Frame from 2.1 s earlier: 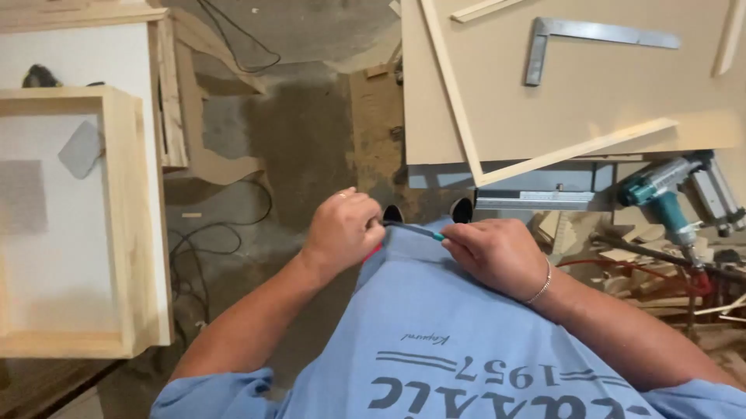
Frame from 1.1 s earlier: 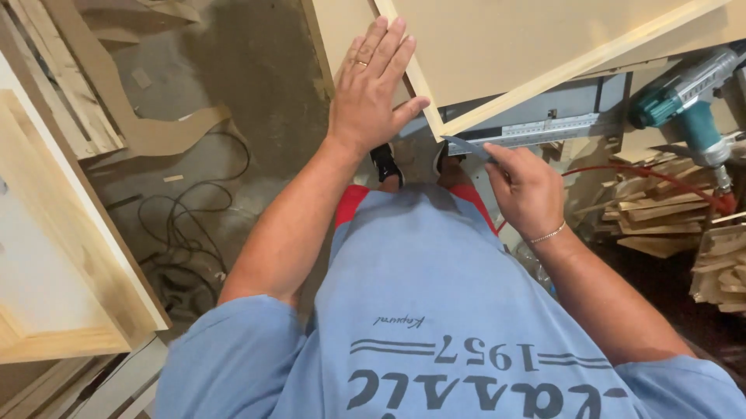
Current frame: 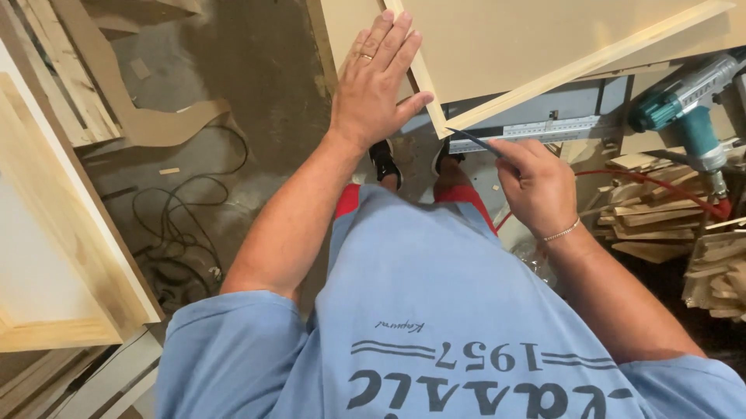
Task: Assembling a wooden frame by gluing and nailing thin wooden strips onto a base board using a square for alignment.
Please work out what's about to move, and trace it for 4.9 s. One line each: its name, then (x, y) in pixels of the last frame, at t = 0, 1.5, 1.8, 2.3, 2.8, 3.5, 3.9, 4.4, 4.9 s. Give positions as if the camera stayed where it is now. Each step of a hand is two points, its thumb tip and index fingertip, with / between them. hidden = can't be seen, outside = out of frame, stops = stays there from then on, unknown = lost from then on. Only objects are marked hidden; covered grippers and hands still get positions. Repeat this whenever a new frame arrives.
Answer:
knife with teal handle: (485, 144) (474, 157) (473, 157) (436, 175) (437, 170) (481, 125) (485, 94) (472, 90) (473, 97)
right hand: (505, 161)/(493, 144) (490, 181)/(480, 154) (497, 185)/(477, 160) (441, 170)/(445, 166) (458, 160)/(443, 156) (489, 137)/(486, 120) (499, 83)/(488, 77) (487, 75)/(474, 77) (484, 84)/(473, 84)

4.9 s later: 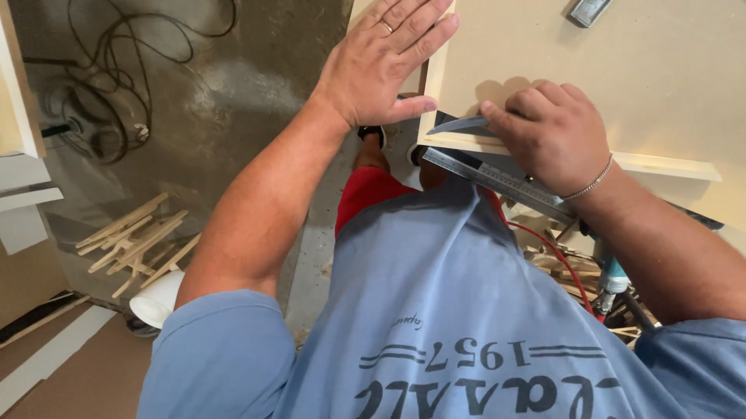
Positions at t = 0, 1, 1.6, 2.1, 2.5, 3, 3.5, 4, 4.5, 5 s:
knife with teal handle: (476, 122) (493, 117) (443, 135) (486, 103) (425, 104) (478, 132) (469, 135) (468, 144) (467, 113) (431, 110)
right hand: (493, 116)/(483, 110) (494, 132)/(513, 117) (439, 148)/(435, 144) (468, 123)/(461, 139) (423, 130)/(425, 136) (492, 131)/(492, 125) (477, 132)/(496, 139) (478, 142)/(487, 142) (448, 129)/(446, 144) (440, 127)/(457, 121)

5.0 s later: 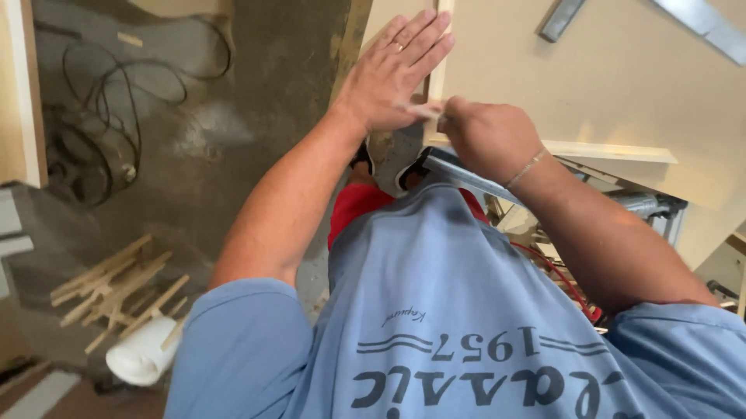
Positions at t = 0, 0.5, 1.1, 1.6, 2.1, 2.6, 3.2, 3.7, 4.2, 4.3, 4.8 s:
knife with teal handle: (434, 112) (723, 174) outside (739, 213) (733, 226) stops
L-shaped joined wooden frame piece: (430, 136) (423, 132) (367, 104) (352, 92) (353, 91) outside outside outside stops
left hand: (447, 109)/(453, 35) (424, 137)/(413, 144) (362, 104)/(364, 107) (343, 84)/(348, 94) (349, 81)/(355, 89) outside outside outside outside outside outside
right hand: (443, 125)/(457, 120) (709, 158)/(695, 159) outside (726, 218)/(728, 217) outside (577, 163)/(592, 148) (520, 177)/(515, 171) (509, 143)/(511, 146) (507, 170)/(494, 198) (510, 191)/(493, 215) (526, 196)/(510, 213)

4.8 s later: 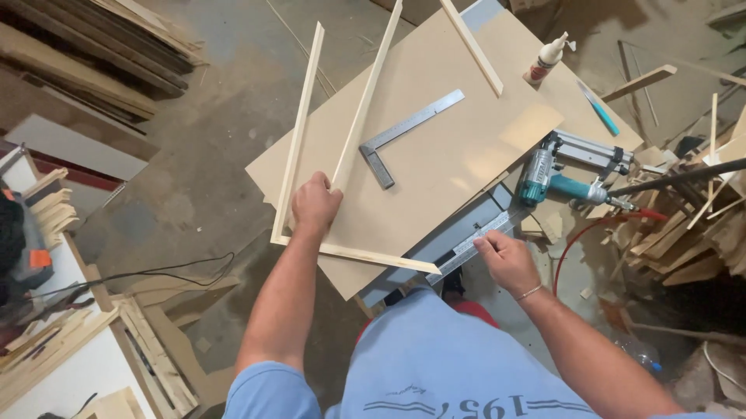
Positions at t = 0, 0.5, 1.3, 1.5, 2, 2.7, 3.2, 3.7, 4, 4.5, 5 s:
L-shaped joined wooden frame piece: (276, 239) (276, 239) (274, 237) (276, 236) (274, 234) (272, 223) (271, 218) stops
long mitered wooden strip: (367, 91) (403, 108) (525, 157) (523, 155) (505, 173) (472, 185) (482, 187) (483, 190) (501, 170) (481, 156) (517, 179)
short mitered wooden strip: (471, 44) (471, 44) (471, 44) (471, 44) (471, 44) (471, 44) (471, 44) (471, 44) (471, 44) (471, 44) (493, 56)
left hand: (336, 193)/(328, 191) (344, 219)/(341, 212) (409, 261)/(407, 244) (419, 271)/(417, 252) (421, 266)/(422, 252) (416, 256)/(418, 247) (419, 258)/(416, 250) (422, 259)/(414, 249) (420, 231)/(416, 226) (486, 120)/(468, 80) (489, 64)/(493, 68)
right hand: (478, 241)/(487, 256) (483, 213)/(495, 187) (535, 208)/(528, 207) (521, 194)/(516, 195) (490, 224)/(488, 225) (459, 240)/(457, 237) (476, 234)/(474, 233) (477, 203)/(494, 202) (499, 208)/(493, 215) (510, 256)/(503, 259) (537, 259)/(530, 261)

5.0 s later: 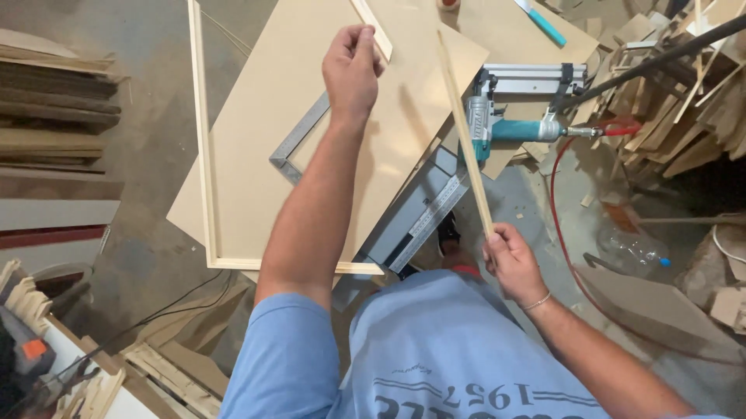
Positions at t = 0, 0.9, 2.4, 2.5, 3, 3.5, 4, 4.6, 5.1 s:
L-shaped joined wooden frame piece: (213, 262) (213, 262) (213, 251) (211, 248) (212, 242) (213, 238) (213, 238) stops
long mitered wooden strip: (464, 134) (478, 134) (404, 166) (403, 169) (392, 177) (389, 179) (385, 171) (381, 153) (381, 156)
short mitered wooden strip: (368, 17) (355, 18) (240, 164) stops
left hand: (366, 31)/(375, 33) (357, 51)/(356, 58) (360, 246)/(361, 243) (360, 243)/(360, 241) (366, 241)/(361, 240) (377, 240)/(365, 234) (376, 241)/(367, 235) (376, 242)/(367, 234) (380, 240)/(380, 213)
right hand: (491, 236)/(485, 238) (506, 226)/(501, 225) (403, 214)/(405, 214) (402, 214)/(405, 214) (394, 219)/(396, 218) (392, 219)/(395, 219) (389, 218)/(392, 218) (386, 220)/(389, 220) (387, 214)/(390, 214)

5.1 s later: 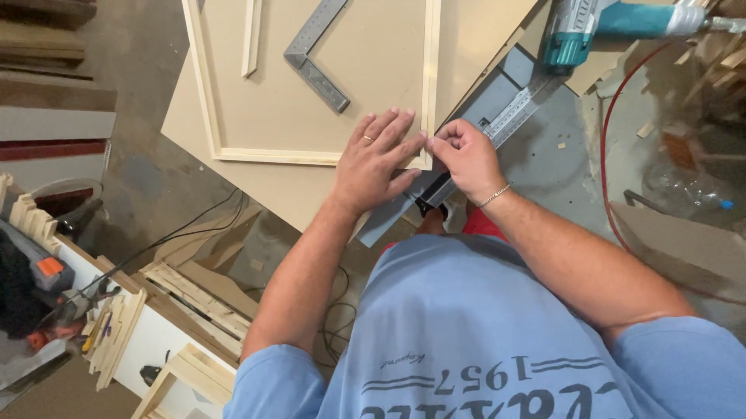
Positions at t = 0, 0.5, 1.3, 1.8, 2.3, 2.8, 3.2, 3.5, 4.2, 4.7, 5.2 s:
long mitered wooden strip: (431, 56) (431, 59) (431, 69) (432, 72) (432, 74) (433, 75) (431, 64) (429, 64) stops
left hand: (422, 171)/(426, 136) (423, 166)/(426, 130) (425, 166)/(427, 128) (424, 162)/(425, 128) (423, 162)/(425, 127) (423, 161)/(424, 129) (424, 165)/(424, 130) (421, 163)/(423, 127) (420, 164)/(396, 158) stops
right hand: (432, 138)/(436, 138) (432, 132)/(439, 137) (430, 133)/(438, 141) (430, 140)/(441, 153) (430, 138)/(436, 152) (430, 139)/(440, 153) (429, 132)/(446, 132) (430, 124)/(419, 73) stops

